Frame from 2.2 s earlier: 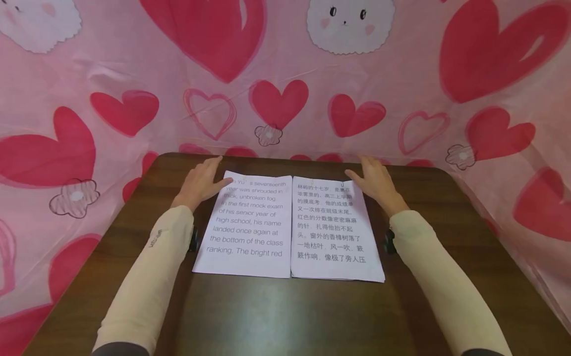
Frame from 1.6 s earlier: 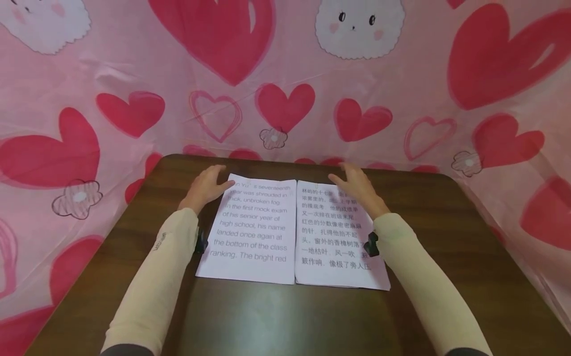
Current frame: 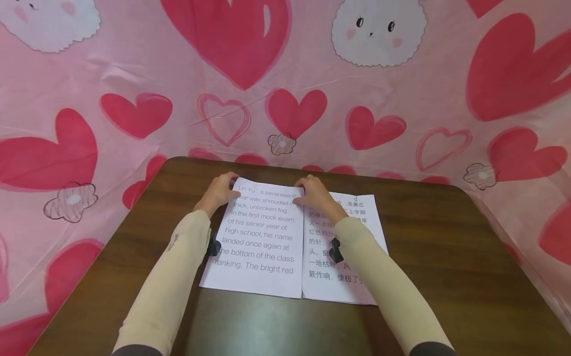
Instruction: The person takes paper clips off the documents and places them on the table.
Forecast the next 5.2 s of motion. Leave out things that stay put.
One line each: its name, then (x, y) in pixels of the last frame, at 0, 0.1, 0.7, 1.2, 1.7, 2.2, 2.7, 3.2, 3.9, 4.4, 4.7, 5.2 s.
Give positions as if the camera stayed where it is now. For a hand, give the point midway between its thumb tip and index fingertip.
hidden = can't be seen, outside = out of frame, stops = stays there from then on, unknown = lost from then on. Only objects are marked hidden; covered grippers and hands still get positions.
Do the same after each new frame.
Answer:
white paper clip: hidden hidden hidden hidden hidden hidden hidden hidden (294, 177) (316, 169) (336, 173) (369, 185)
right hand: (293, 194) (293, 194) (292, 188) (288, 182) (285, 182) (286, 181) (287, 179) (287, 178) (292, 175) (312, 167) (334, 171) (367, 181)

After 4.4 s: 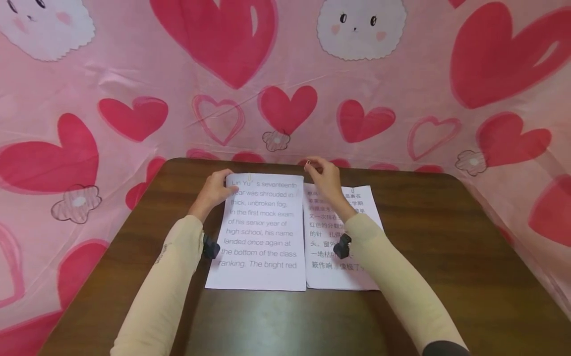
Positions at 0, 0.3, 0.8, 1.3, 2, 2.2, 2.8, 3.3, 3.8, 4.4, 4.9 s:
white paper clip: (308, 162) (327, 166) (359, 176) (385, 198) (392, 212) stops
right hand: (305, 161) (326, 164) (359, 172) (387, 193) (394, 208) (395, 205) (360, 177) (308, 166) (261, 169) (246, 178) (247, 177)

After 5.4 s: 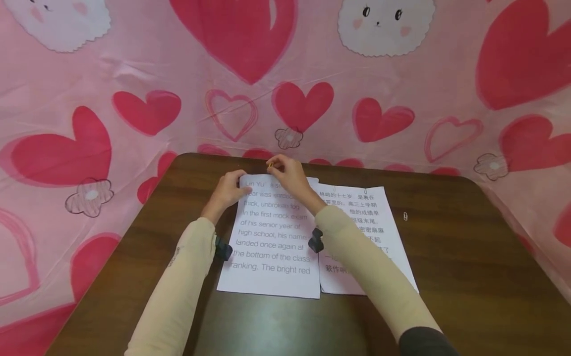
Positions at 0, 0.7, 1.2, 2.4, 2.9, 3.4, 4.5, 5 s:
yellow paper clip: (269, 166) (331, 169) (384, 178) (414, 214) stops
left hand: (249, 184) (248, 184) (247, 182) (248, 182) (249, 182) (249, 182) (256, 175) (285, 177)
right hand: (267, 166) (331, 168) (385, 176) (418, 213) (418, 208) (414, 205) (414, 202) (412, 196)

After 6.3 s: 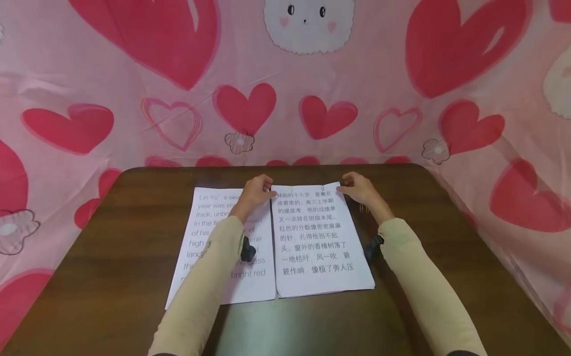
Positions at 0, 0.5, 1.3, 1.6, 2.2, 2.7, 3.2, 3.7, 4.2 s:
green paper clip: (323, 188) (323, 188) (323, 188) (323, 188) (327, 181) (326, 182) (328, 182) (329, 180) (336, 175)
right hand: (341, 182) (332, 184) (331, 185) (331, 184) (325, 182) (325, 181) (327, 179) (328, 179) (337, 172)

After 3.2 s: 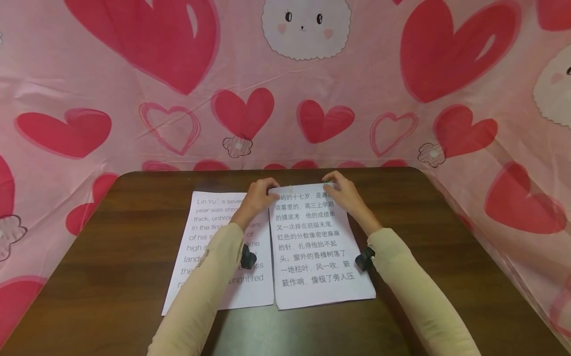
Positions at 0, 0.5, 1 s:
right hand: (324, 182) (326, 182) (335, 175)

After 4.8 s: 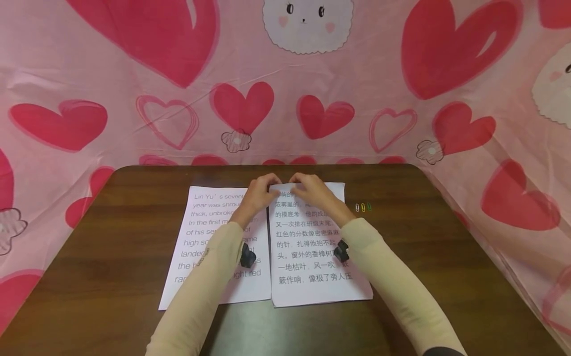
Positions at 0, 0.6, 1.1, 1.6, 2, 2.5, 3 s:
orange-yellow paper clip: (291, 187) (291, 187) (292, 187) (293, 182) (310, 174) (357, 186) (375, 203)
right hand: (289, 186) (289, 186) (290, 186) (292, 181) (309, 173) (357, 183) (376, 201)

